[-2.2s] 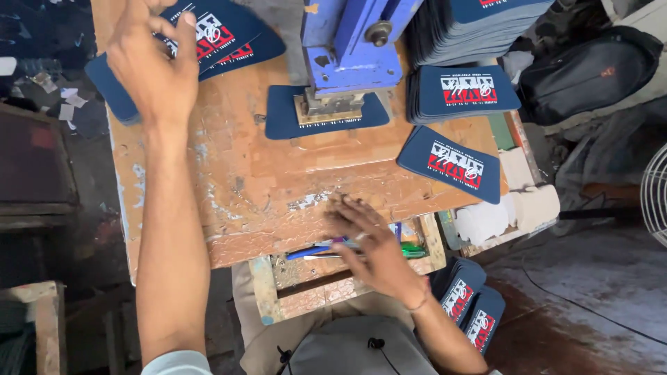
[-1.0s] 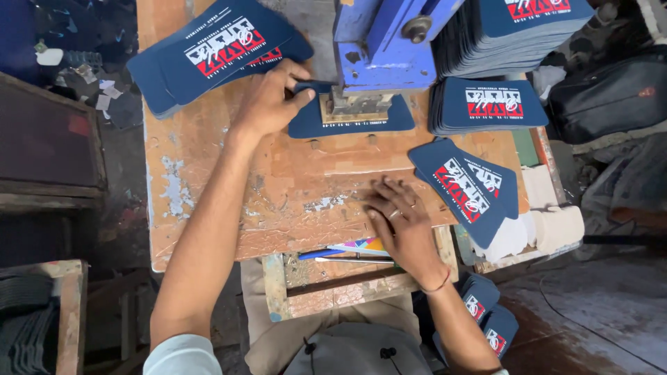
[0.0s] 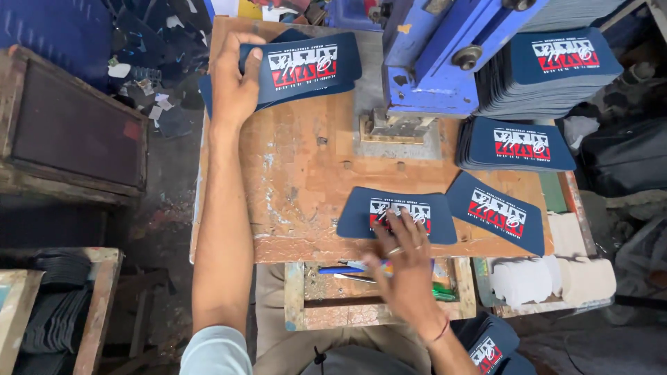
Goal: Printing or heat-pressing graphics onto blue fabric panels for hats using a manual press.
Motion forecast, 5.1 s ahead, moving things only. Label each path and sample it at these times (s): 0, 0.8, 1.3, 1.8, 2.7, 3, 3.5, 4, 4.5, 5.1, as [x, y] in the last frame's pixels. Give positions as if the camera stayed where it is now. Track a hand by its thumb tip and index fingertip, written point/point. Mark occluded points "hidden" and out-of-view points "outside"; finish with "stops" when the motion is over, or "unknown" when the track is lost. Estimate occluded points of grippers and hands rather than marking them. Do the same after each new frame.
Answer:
navy printed fabric panel: [302, 67] [303, 58] [307, 52] [296, 45] [282, 61] [282, 61] hidden hidden hidden hidden
navy printed fabric panel: [397, 217] [384, 138] [387, 133] [387, 133] [387, 133] [393, 135] [330, 66] [308, 51] [309, 48] [304, 43]
navy printed fabric panel: [496, 213] [496, 213] [496, 213] [496, 213] [409, 189] [409, 194] [393, 132] [380, 135] stops
left hand: [255, 49]/[257, 43] [255, 43]/[255, 36] [257, 38]/[251, 22] [245, 34]/[242, 17] [341, 106]/[341, 87] [356, 114]/[354, 104] [293, 52]/[297, 45] [261, 39]/[260, 31] [260, 32]/[250, 18] [254, 30]/[252, 24]
right hand: [361, 261]/[372, 229] [331, 190]/[341, 151] [362, 228]/[368, 193] [389, 234]/[395, 208] [370, 216]/[378, 189] [357, 240]/[367, 200] [336, 177]/[349, 132] [326, 186]/[336, 148] [367, 236]/[376, 201] [512, 176]/[523, 141]

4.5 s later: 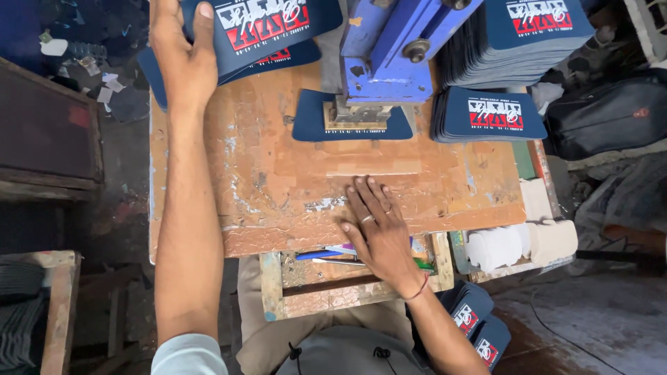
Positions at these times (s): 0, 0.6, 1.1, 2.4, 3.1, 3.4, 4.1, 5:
navy printed fabric panel: [263, 23] [257, 16] [248, 32] hidden hidden hidden hidden hidden
navy printed fabric panel: [352, 117] [352, 117] [352, 117] [270, 47] [261, 36] [261, 40] [257, 40] [250, 47]
navy printed fabric panel: [495, 115] [494, 115] [463, 149] [378, 194] [354, 122] stops
left hand: [204, 5]/outside [196, 3]/outside [212, 22]/outside [210, 22]/[213, 12] [195, 17]/[193, 3] [196, 18]/[198, 10] [192, 19]/[193, 10] [227, 258]/[215, 236]
right hand: [344, 224]/[351, 187] [487, 151]/[497, 113] [437, 181]/[456, 155] [365, 233]/[367, 207] [305, 184]/[312, 139] [304, 183]/[311, 142] [358, 239]/[360, 205] [446, 226]/[457, 221]

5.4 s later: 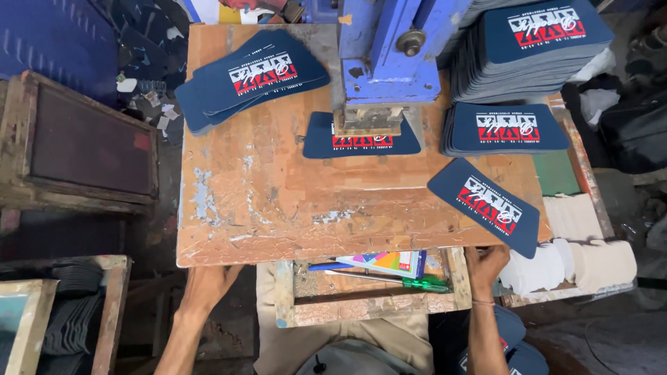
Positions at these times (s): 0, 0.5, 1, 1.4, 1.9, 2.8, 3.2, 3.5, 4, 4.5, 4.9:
navy printed fabric panel: [362, 135] [362, 135] [362, 135] [362, 135] [362, 135] [362, 135] [362, 135] [362, 135] [372, 129] [255, 48] [265, 48]
navy printed fabric panel: [487, 205] [487, 205] [487, 205] [487, 205] [487, 205] [491, 195] [391, 196] [385, 189] [381, 200] [360, 131] [359, 131]
left hand: [241, 259]/[236, 241] [241, 261]/[235, 242] [242, 258]/[238, 242] [245, 257]/[237, 243] [244, 257]/[239, 241] [244, 48]/[227, 14] [269, 68]/[256, 33] [316, 101]/[315, 77] [337, 112]/[334, 97] [211, 39]/[213, 40] [206, 41]/[204, 35]
right hand: [467, 237]/[480, 234] [469, 238]/[480, 233] [475, 243]/[484, 245] [405, 219]/[414, 232] [403, 207]/[413, 221] [482, 205]/[480, 201] [370, 221]/[377, 204] [363, 211]/[371, 198] [329, 266]/[341, 215] [308, 190]/[320, 148] [332, 218]/[337, 176]

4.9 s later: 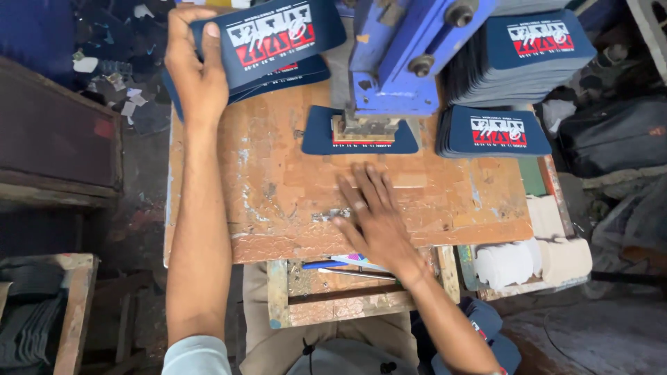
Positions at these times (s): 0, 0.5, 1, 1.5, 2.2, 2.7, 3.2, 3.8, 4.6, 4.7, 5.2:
navy printed fabric panel: [270, 37] [274, 39] [252, 45] [255, 54] hidden hidden hidden hidden hidden hidden hidden
navy printed fabric panel: [361, 131] [361, 131] [361, 131] [367, 132] [305, 60] [278, 42] [279, 43] [266, 61] stops
navy printed fabric panel: [498, 131] [498, 131] [498, 131] [492, 145] [379, 208] [366, 130] [363, 132] [364, 129] stops
left hand: [208, 25]/[207, 18] [212, 23]/[211, 19] [203, 29]/[199, 9] [327, 114]/[328, 98] [267, 48]/[270, 40] [225, 33]/[226, 24] [221, 30]/[221, 22] [309, 120]/[309, 103] [298, 73]/[291, 60] [286, 57]/[277, 45] [256, 49]/[247, 32]
right hand: [335, 217]/[340, 175] [369, 251]/[370, 216] [466, 195]/[465, 187] [493, 165]/[487, 147] [335, 271]/[353, 222] [313, 193]/[324, 147] [313, 186]/[322, 147] [322, 179]/[329, 148] [350, 220]/[354, 186] [357, 226]/[360, 196] [413, 214]/[414, 195]

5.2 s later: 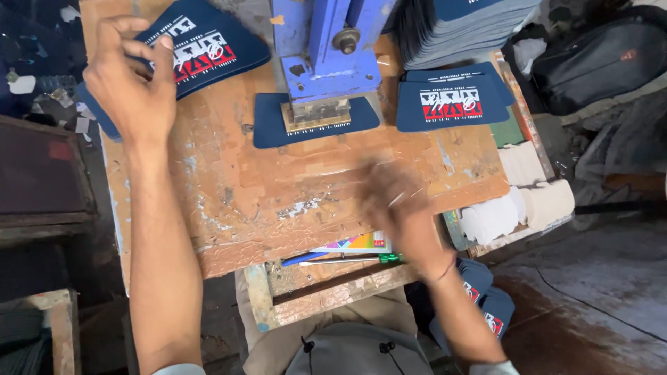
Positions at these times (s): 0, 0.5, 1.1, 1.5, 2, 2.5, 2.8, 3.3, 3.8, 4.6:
navy printed fabric panel: [316, 119] [316, 119] [317, 117] [314, 103] [262, 91] [191, 51] [188, 49] [179, 40] [177, 36] [148, 46]
navy printed fabric panel: [451, 104] [377, 188] [434, 166] [421, 183] [370, 183] [316, 140] [307, 124] [306, 126] [306, 126] [309, 116]
navy printed fabric panel: hidden hidden hidden [434, 184] [434, 184] [434, 184] [434, 184] [434, 184] [434, 184] [338, 190]
left hand: [161, 49]/[143, 32] [196, 55]/[177, 35] [270, 107]/[267, 92] [266, 81]/[263, 72] [254, 79]/[250, 68] [136, 50]/[131, 37] [122, 44]/[120, 35] [108, 39]/[108, 29] [105, 36]/[103, 30] [261, 102]/[254, 78]
right hand: [374, 200]/[372, 179] [373, 215]/[377, 213] [436, 180]/[439, 173] [378, 203]/[382, 185] [382, 214]/[377, 212] [278, 212]/[280, 158] [270, 195]/[272, 147] [298, 235]/[296, 188] [336, 248]/[335, 220] [313, 216]/[316, 196]

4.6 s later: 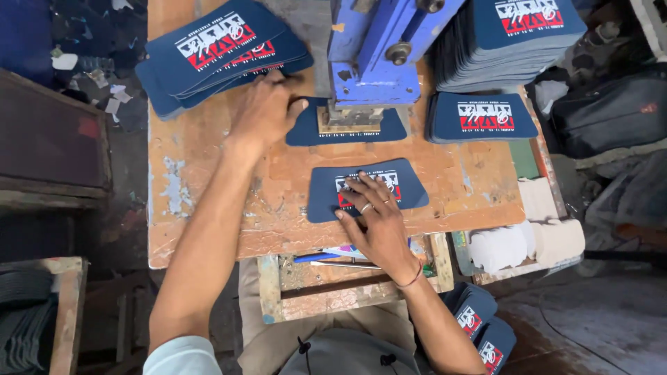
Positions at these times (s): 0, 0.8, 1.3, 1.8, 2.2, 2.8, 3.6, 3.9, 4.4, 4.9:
navy printed fabric panel: [346, 121] [274, 53] [235, 31] [233, 31] [232, 30] [210, 52] [210, 52] hidden hidden hidden
navy printed fabric panel: [368, 190] [351, 144] [341, 124] [343, 128] [343, 128] [343, 128] [305, 95] [245, 52] [234, 47] [233, 42]
navy printed fabric panel: [485, 117] [485, 117] [485, 117] [485, 117] [483, 123] [359, 198] [351, 193] [341, 123] [340, 130] [340, 130]
left hand: [303, 103]/[301, 80] [235, 44]/[237, 35] [175, 20]/[171, 12] [169, 22]/[164, 11] [169, 23]/[165, 12] [301, 108]/[294, 86] [295, 81]/[298, 65] [209, 34]/[205, 31] [177, 29]/[173, 28] [174, 24]/[169, 20]
right hand: [339, 214]/[343, 194] [303, 206]/[312, 154] [300, 185]/[307, 142] [343, 255]/[348, 212] [467, 167]/[476, 130] [343, 227]/[348, 210] [306, 265]/[315, 211] [289, 182]/[302, 134] [315, 224]/[319, 181] [356, 252]/[347, 231]

